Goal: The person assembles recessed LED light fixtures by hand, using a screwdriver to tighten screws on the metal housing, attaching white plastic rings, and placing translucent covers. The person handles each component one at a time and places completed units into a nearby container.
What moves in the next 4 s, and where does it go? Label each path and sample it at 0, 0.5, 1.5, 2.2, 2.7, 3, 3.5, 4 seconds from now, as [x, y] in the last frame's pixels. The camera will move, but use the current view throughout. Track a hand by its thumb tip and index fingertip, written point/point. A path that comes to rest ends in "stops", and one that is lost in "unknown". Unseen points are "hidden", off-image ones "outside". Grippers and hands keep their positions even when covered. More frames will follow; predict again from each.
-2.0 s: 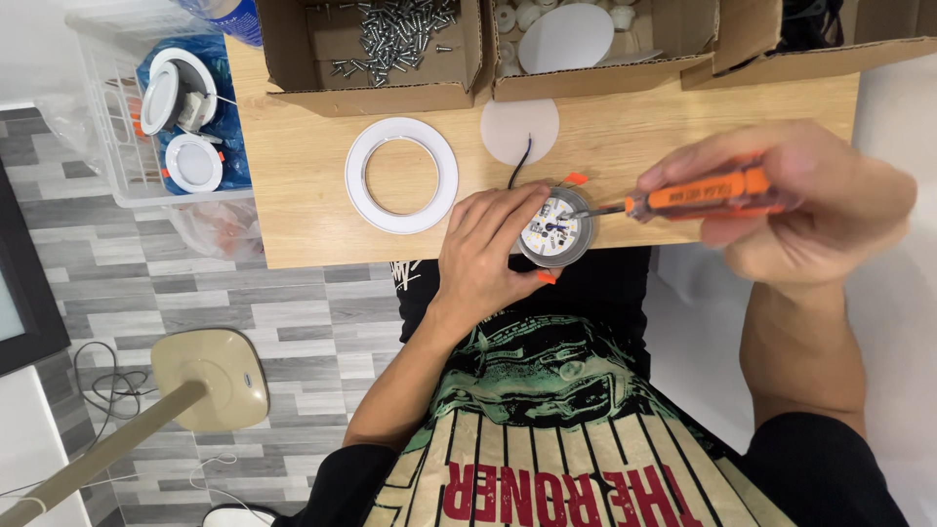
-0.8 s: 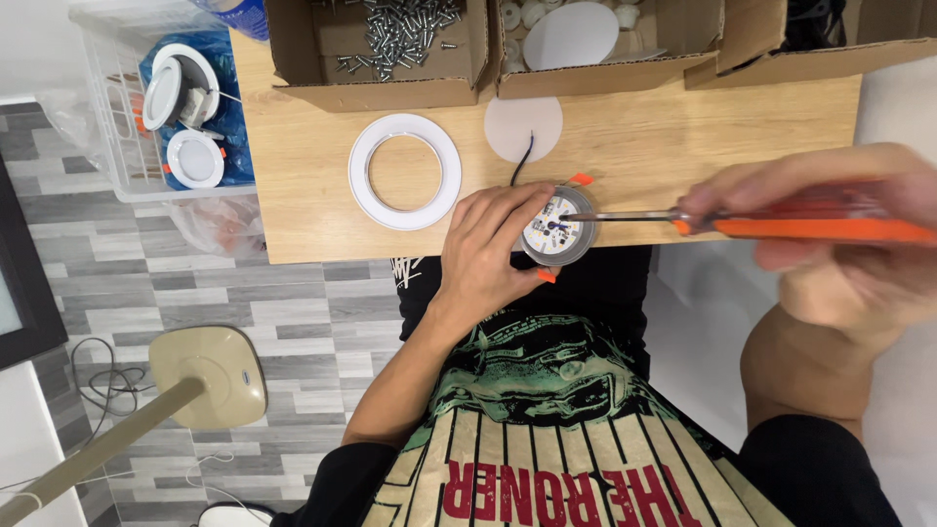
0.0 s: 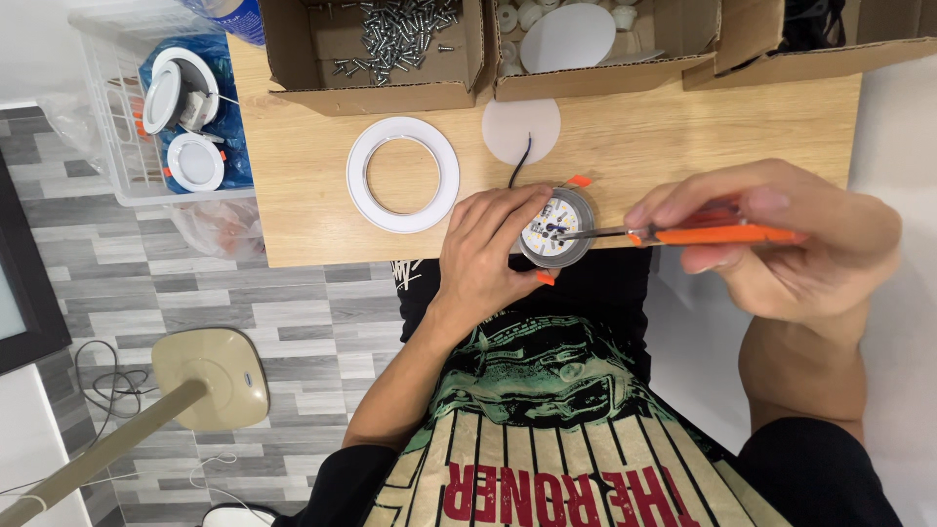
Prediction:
orange-handled screwdriver: [681, 234] [648, 271] [727, 319] [641, 262] [656, 280] [650, 281] [655, 247] [638, 265]
round metal LED housing with orange clips: [555, 228] [556, 229] [556, 229] [557, 289] [558, 296] [550, 307] [546, 268] [543, 284]
left hand: [570, 264]/[549, 204] [563, 265]/[550, 205] [560, 265]/[551, 206] [574, 330]/[556, 295] [573, 348]/[557, 314] [548, 368]/[554, 322] [535, 314]/[526, 261] [535, 330]/[511, 270]
right hand: [701, 266]/[753, 212] [658, 299]/[655, 278] [707, 347]/[693, 329] [606, 280]/[599, 220] [609, 325]/[600, 244] [584, 333]/[596, 242] [578, 304]/[607, 245] [574, 292]/[610, 233]

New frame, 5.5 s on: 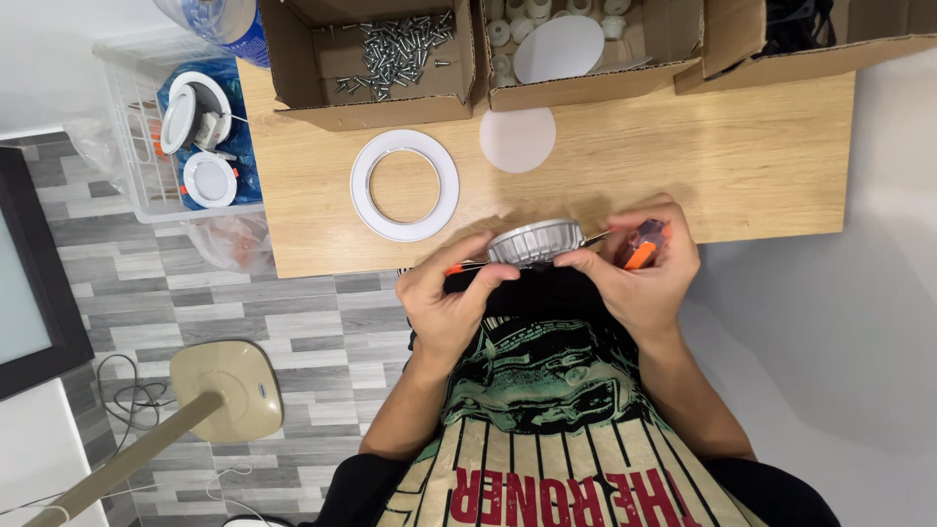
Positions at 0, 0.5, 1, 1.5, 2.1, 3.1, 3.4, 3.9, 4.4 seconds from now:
orange-handled screwdriver: [640, 247] [618, 248] [613, 255] [610, 274] [619, 264] [620, 254] [625, 254] [604, 257] [598, 274]
round metal LED housing with orange clips: [536, 243] [542, 255] [546, 268] [537, 289] [545, 278] [520, 275] [510, 274] [505, 281] [524, 277]
left hand: [519, 272]/[490, 241] [525, 297]/[505, 228] [545, 324]/[516, 240] [517, 278]/[511, 266] [517, 286]/[511, 259] [538, 332]/[479, 258] [533, 326]/[464, 266] [527, 338]/[489, 243] [541, 330]/[506, 237]
right hand: [572, 254]/[622, 231] [572, 261]/[585, 249] [585, 258]/[594, 285] [572, 289]/[569, 255] [581, 275]/[564, 251] [593, 265]/[572, 228] [593, 260]/[585, 217] [568, 265]/[560, 240] [566, 294]/[556, 259]

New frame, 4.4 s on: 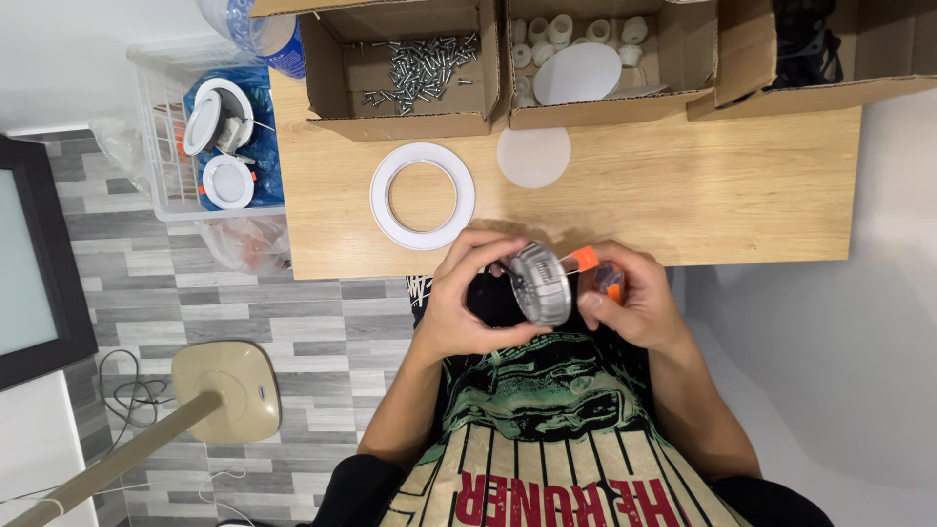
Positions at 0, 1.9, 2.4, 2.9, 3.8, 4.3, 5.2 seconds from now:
orange-handled screwdriver: [609, 285] [647, 215] [634, 187] [713, 183] [693, 182] stops
round metal LED housing with orange clips: [539, 284] hidden outside outside hidden hidden hidden
translucent round cover disc: [533, 155] [533, 155] [533, 155] [533, 153] [536, 252] [548, 257] [546, 261]
right hand: [577, 304]/[568, 269] [622, 224]/[625, 197] [617, 192]/[620, 166] [606, 193]/[618, 162] [614, 202]/[629, 175] [586, 261]/[580, 221] [565, 301]/[553, 236]

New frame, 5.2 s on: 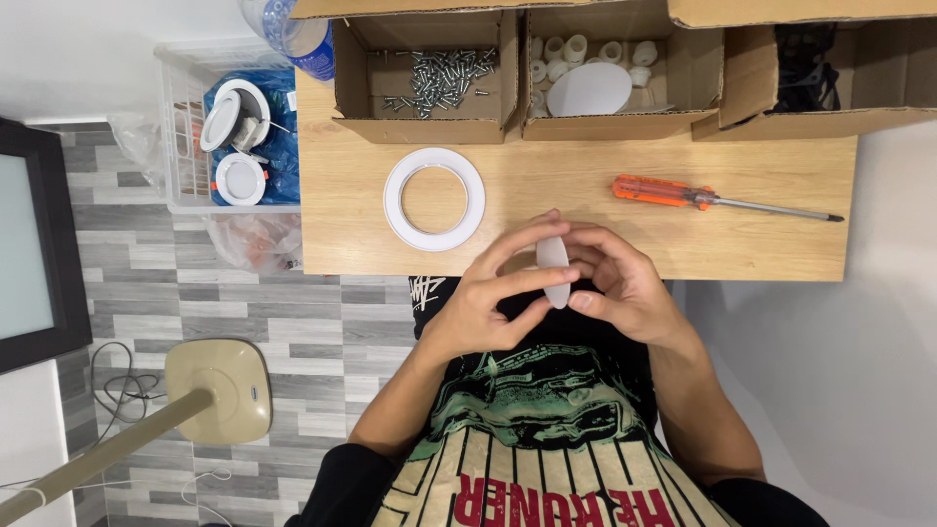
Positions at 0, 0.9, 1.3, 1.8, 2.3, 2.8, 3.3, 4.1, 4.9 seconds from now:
translucent round cover disc: [553, 269] [559, 271] [555, 272] [547, 261] [615, 188] [616, 71] stops
white plastic ring: [433, 199] [433, 199] [433, 199] [433, 199] [433, 199] [470, 228] [532, 249] [560, 267] [543, 236]
left hand: [564, 303]/[582, 282] [575, 341]/[565, 236] [553, 312]/[541, 215] [565, 306]/[550, 237] [523, 272]/[501, 225] [506, 284]/[500, 252] [502, 291]/[507, 274] [533, 344]/[508, 244] [497, 269]/[493, 234]
right hand: [570, 308]/[561, 246] [560, 326]/[576, 233] [549, 323]/[577, 240] [565, 317]/[569, 257] [657, 217]/[664, 225] [609, 202]/[610, 193] [576, 253]/[568, 213] [606, 235]/[600, 211] [601, 252]/[589, 257]

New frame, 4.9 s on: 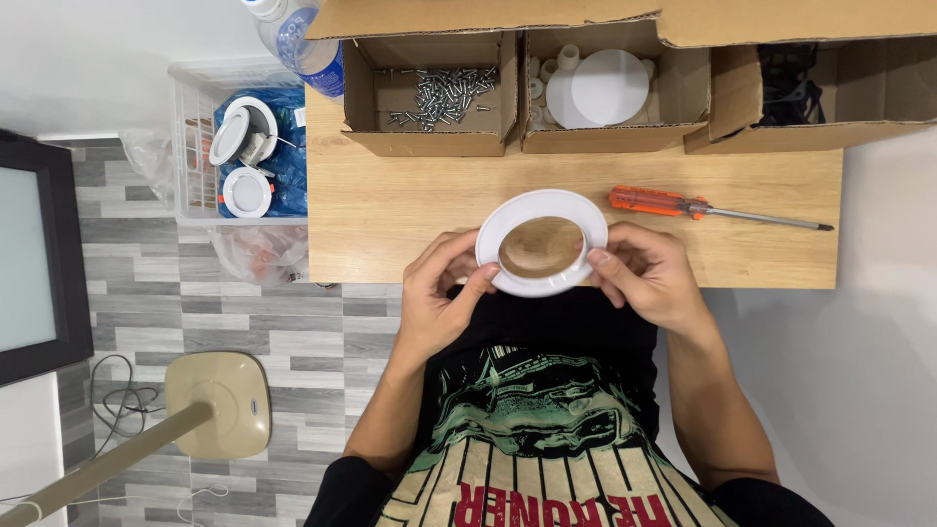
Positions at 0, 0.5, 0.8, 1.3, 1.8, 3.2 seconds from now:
white plastic ring: [542, 243] [535, 263] [538, 248] [533, 273] [630, 194] hidden
left hand: [497, 273]/[493, 240] [487, 265]/[497, 277] [491, 273]/[486, 254] [501, 282]/[494, 272] [501, 286]/[499, 277] [411, 312]/[410, 311]
right hand: [598, 257]/[586, 262] [593, 259]/[587, 235] [593, 257]/[587, 259] [584, 277]/[581, 255] [708, 194]/[712, 196] [438, 267]/[424, 264]

